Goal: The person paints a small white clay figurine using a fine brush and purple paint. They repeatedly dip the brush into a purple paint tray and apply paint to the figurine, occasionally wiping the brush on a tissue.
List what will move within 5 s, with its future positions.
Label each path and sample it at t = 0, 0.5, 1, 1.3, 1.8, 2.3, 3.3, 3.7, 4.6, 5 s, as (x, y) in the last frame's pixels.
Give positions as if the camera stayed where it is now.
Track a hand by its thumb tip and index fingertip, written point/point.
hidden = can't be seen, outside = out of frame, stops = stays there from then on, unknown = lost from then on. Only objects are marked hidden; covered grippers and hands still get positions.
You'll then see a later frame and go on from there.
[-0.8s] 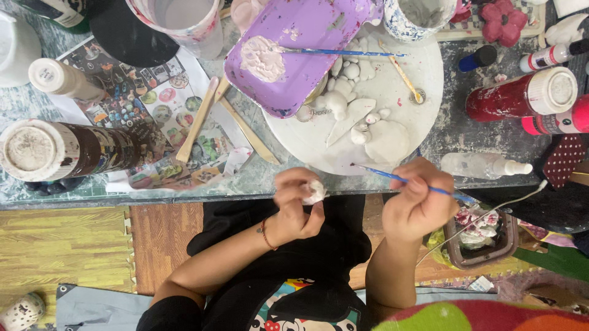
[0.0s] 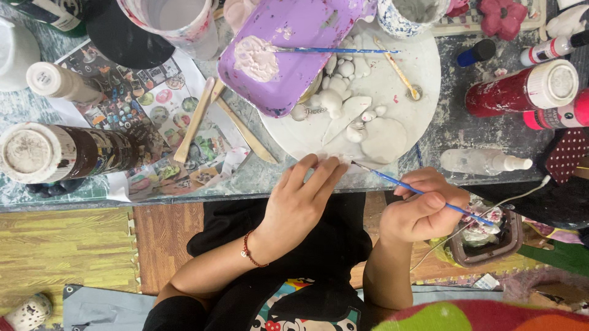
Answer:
thin blue paintbrush with dark tip: (421, 193) (389, 182) (385, 184) (390, 185) (395, 172) (391, 168) (392, 174) (386, 173) (383, 173) (384, 167)
crumpled white tissue: (328, 161) (328, 188) stops
left hand: (323, 192)/(341, 162) (321, 197)/(320, 194) stops
right hand: (438, 197)/(429, 189) (388, 178)/(386, 171) (379, 178)/(380, 171) (388, 178)/(387, 170) (394, 164)/(391, 163) (395, 156)/(388, 160) (390, 163)/(389, 163) (380, 162)/(381, 162) (380, 164)/(379, 163) (373, 159)/(379, 157)

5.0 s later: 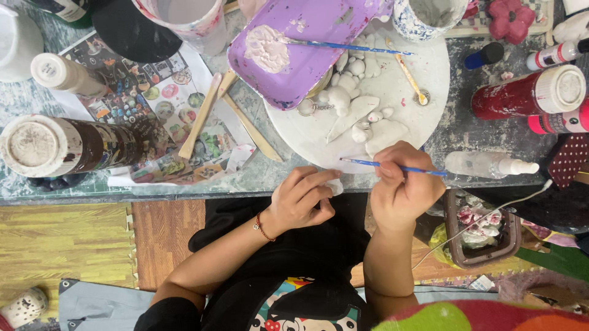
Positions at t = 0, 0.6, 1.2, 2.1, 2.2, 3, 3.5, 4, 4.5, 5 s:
thin blue paintbrush with dark tip: (394, 166) (400, 167) (402, 171) (429, 206) (432, 208) (391, 180) (396, 173) (398, 180) (401, 181) (395, 180)
left hand: (324, 194)/(327, 192) (323, 194)/(325, 192) (323, 194)/(325, 192) (333, 187)/(348, 158) (334, 192)/(351, 167) (332, 194)/(340, 189) stops
right hand: (384, 159)/(388, 157) (392, 157)/(397, 157) (397, 157)/(402, 161) (442, 214)/(431, 199) (449, 215)/(437, 200) (387, 174)/(386, 169) (394, 164)/(394, 165) (394, 178)/(394, 168) (400, 182)/(396, 171) (393, 177)/(395, 169)

